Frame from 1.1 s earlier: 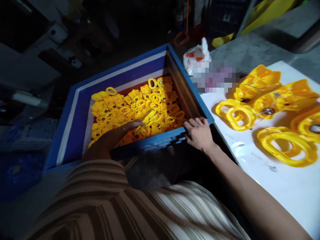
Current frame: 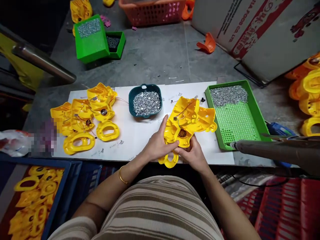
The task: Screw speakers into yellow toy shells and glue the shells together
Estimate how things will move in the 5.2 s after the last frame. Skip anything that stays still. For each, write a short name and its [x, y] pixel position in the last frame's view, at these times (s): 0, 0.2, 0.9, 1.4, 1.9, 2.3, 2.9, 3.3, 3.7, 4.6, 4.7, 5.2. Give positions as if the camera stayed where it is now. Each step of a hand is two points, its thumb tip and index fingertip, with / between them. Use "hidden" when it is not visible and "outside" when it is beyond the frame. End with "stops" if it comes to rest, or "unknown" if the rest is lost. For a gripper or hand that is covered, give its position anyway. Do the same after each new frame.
yellow toy shell with loop handle: [194, 127] [199, 130] [199, 138] [199, 137] [197, 136] [196, 134] [196, 134] [196, 134] [196, 134] [194, 130] [194, 131] [195, 128]
yellow toy shell with loop handle: [176, 125] [167, 122] [164, 128] [161, 127] stops
small round wired speaker: [182, 133] [194, 133] [195, 141] [195, 140] [194, 139] [198, 138] [203, 147] [196, 147] [195, 144] [189, 137] stops
left hand: [176, 141]/[166, 115] [171, 135]/[160, 111] [170, 137]/[160, 114] [191, 140]/[191, 136] [189, 133]/[185, 136] [197, 141]/[193, 139] [196, 146]/[199, 145] [194, 144]/[197, 143] [194, 141]/[196, 141] [187, 143]/[187, 126] [186, 142]/[188, 126] [188, 138]/[189, 122]
right hand: [175, 147]/[180, 130] [192, 140]/[192, 131] [199, 151]/[207, 139] [199, 152]/[205, 141] [196, 150]/[201, 140] [214, 149]/[210, 137] [210, 147]/[203, 140] [198, 150]/[199, 143] [194, 148]/[197, 142] [191, 139]/[191, 136] [191, 139]/[190, 136] [193, 139]/[191, 133]

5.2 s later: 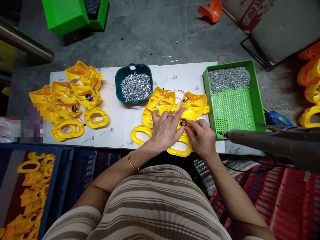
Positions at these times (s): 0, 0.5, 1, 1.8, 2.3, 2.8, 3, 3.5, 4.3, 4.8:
yellow toy shell with loop handle: [189, 115] [189, 111] [189, 121] [186, 124] [186, 124] [186, 124] [186, 124] [186, 121] [187, 125] [186, 120]
left hand: [182, 125]/[184, 108] [182, 123]/[183, 107] [186, 125]/[187, 111] [184, 111]/[184, 101] [185, 123]/[183, 128] [187, 129]/[182, 127] [187, 130]/[186, 125] [179, 144]/[178, 130] [189, 110]/[189, 108] [174, 140]/[173, 130]
right hand: [187, 126]/[186, 120] [186, 124]/[186, 122] [187, 89]/[190, 88] [188, 116]/[188, 112] [197, 129]/[194, 119] [194, 129]/[191, 125] [195, 132]/[193, 128] [190, 138]/[187, 134] [187, 142]/[185, 139] [184, 135]/[183, 132]

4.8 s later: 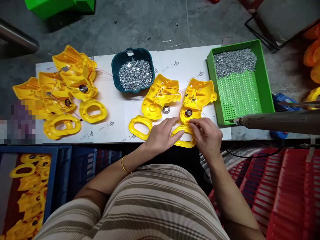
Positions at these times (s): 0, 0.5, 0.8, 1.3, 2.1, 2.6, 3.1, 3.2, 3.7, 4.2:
yellow toy shell with loop handle: [193, 109] [191, 108] [191, 106] [196, 98] stops
yellow toy shell with loop handle: [154, 105] [154, 105] [154, 105] [164, 111] [160, 111] [159, 111] [159, 111] [159, 111] [161, 112] [162, 113]
small round wired speaker: [166, 109] [166, 109] [166, 109] [168, 112] [173, 117] [168, 113] [160, 113] [165, 112] [160, 117] [161, 118]
left hand: [181, 130]/[179, 120] [184, 131]/[185, 126] [184, 130]/[183, 126] [159, 125]/[157, 112] [165, 121]/[167, 114] [168, 116]/[166, 115] [159, 110]/[159, 114] [156, 112]/[155, 110] [158, 122]/[150, 99] [158, 121]/[150, 98]
right hand: [191, 123]/[189, 122] [189, 131]/[188, 121] [190, 134]/[189, 119] [182, 123]/[180, 116] [175, 112]/[175, 111] [166, 114]/[169, 106] [165, 118]/[162, 111] [168, 117]/[168, 110] [162, 119]/[164, 116] [161, 120]/[166, 116]

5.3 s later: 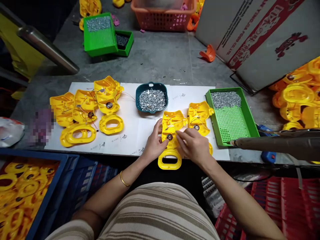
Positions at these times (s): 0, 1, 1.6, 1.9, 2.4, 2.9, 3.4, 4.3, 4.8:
yellow toy shell with loop handle: [171, 134] [175, 140] [172, 132] stops
left hand: [167, 139]/[161, 117] [170, 140]/[167, 125] [174, 134]/[174, 134] [173, 132]/[175, 132] [173, 132]/[174, 132] [175, 134]/[174, 135] [171, 131]/[170, 133] [165, 147]/[161, 127] [164, 146]/[162, 127]
right hand: [180, 133]/[179, 131] [176, 140]/[175, 139] [183, 132]/[180, 129] [178, 131]/[177, 129] [177, 132]/[175, 131] [174, 132]/[174, 132] [172, 136]/[173, 133] [170, 144]/[170, 144] [173, 154]/[168, 144]

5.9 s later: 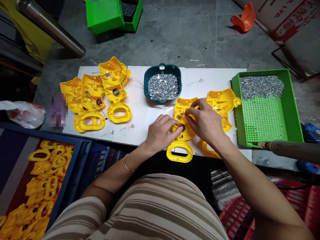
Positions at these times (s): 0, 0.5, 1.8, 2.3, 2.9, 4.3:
yellow toy shell with loop handle: [183, 125] [184, 127] [192, 129] [188, 129] [185, 129] [182, 132]
left hand: [180, 126]/[178, 125] [184, 114]/[184, 114] [192, 118]/[198, 105] [190, 116]/[192, 114] [188, 117]/[189, 115] [191, 120]/[189, 119]
right hand: [186, 115]/[187, 114] [190, 108]/[186, 107] [192, 115]/[192, 115] [193, 114]/[191, 117] [195, 118]/[189, 115] unknown

